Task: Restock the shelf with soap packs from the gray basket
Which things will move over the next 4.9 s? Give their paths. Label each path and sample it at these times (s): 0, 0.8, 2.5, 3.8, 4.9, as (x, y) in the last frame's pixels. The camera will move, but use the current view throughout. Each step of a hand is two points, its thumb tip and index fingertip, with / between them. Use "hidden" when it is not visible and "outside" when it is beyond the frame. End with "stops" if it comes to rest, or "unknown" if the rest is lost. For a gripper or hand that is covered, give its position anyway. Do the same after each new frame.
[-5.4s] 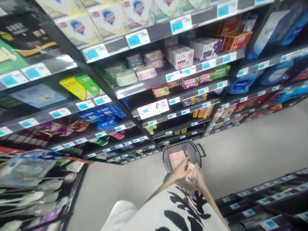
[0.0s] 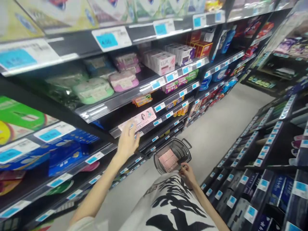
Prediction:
left hand: (139, 136)/(138, 124) (154, 179)/(157, 175) (164, 192)/(158, 186) (165, 188)/(161, 181) unknown

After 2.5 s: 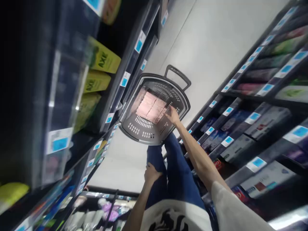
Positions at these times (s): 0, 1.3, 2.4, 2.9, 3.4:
left hand: (161, 171)/(149, 162) (159, 166)/(151, 155) unknown

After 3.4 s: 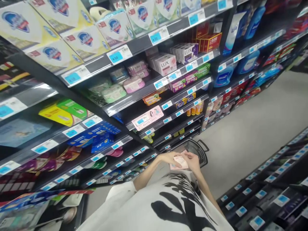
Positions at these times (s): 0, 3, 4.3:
right hand: (181, 154)/(182, 156) (189, 169)/(188, 167) (188, 159)/(190, 158)

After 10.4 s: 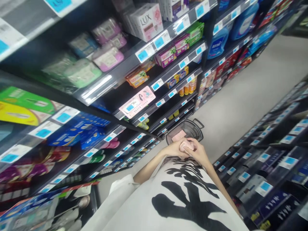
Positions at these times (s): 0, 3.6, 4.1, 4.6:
right hand: (184, 147)/(185, 140) (191, 145)/(190, 144) (189, 147)/(188, 146) (187, 144)/(187, 144)

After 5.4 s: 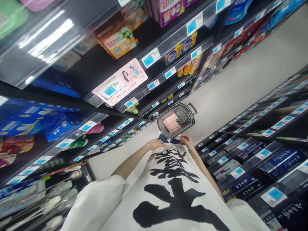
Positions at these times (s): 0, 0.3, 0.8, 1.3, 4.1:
pink soap pack: (174, 126) (174, 126) (174, 126) (174, 123) (136, 151)
left hand: (158, 150)/(166, 146) (155, 145)/(160, 143) (152, 137)/(152, 134) (157, 137)/(154, 130) (120, 153)/(137, 151)
right hand: (181, 136)/(181, 136) (178, 131)/(180, 128) (173, 127)/(175, 126) (177, 121)/(179, 121) (135, 144)/(138, 145)

